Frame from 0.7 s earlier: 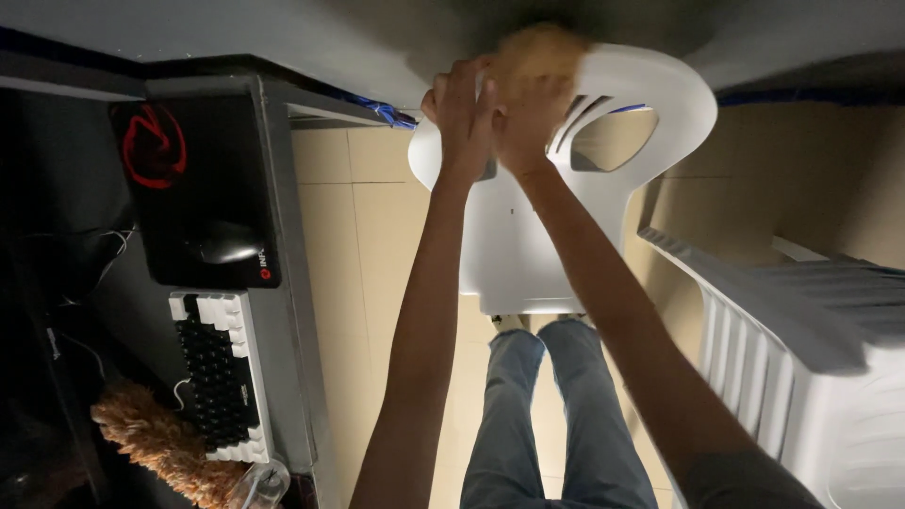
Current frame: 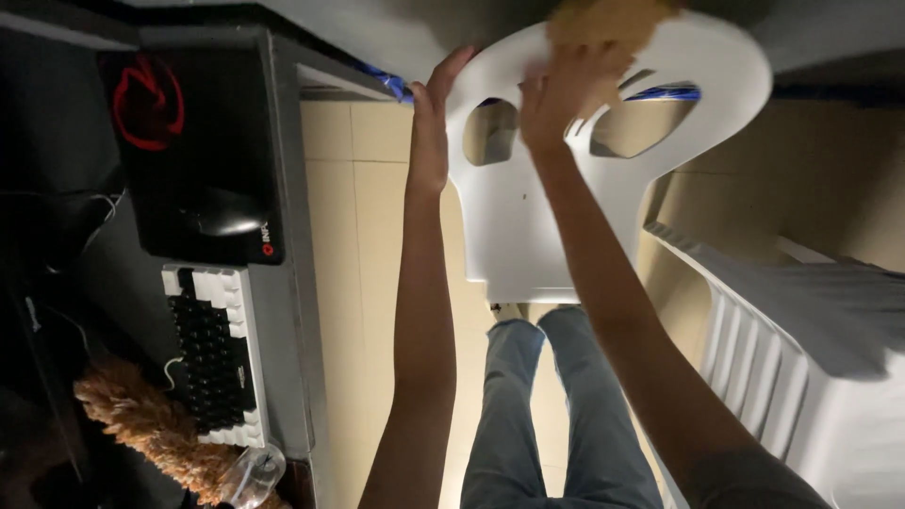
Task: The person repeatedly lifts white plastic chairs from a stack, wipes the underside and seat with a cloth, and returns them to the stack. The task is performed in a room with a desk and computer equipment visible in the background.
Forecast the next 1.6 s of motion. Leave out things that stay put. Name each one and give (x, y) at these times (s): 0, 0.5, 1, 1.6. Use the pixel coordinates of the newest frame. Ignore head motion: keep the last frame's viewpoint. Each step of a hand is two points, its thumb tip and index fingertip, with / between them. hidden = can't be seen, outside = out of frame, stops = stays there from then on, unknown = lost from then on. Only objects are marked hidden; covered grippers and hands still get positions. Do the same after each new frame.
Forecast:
tan cleaning cloth: (605, 35) (463, 94) (461, 154) (504, 145)
left hand: (416, 84)/(467, 48) (382, 146)/(427, 101) (421, 180)/(437, 167) (461, 210)/(439, 188)
right hand: (530, 73)/(557, 46) (432, 144)/(434, 112) (435, 196)/(436, 166) (504, 153)/(507, 125)

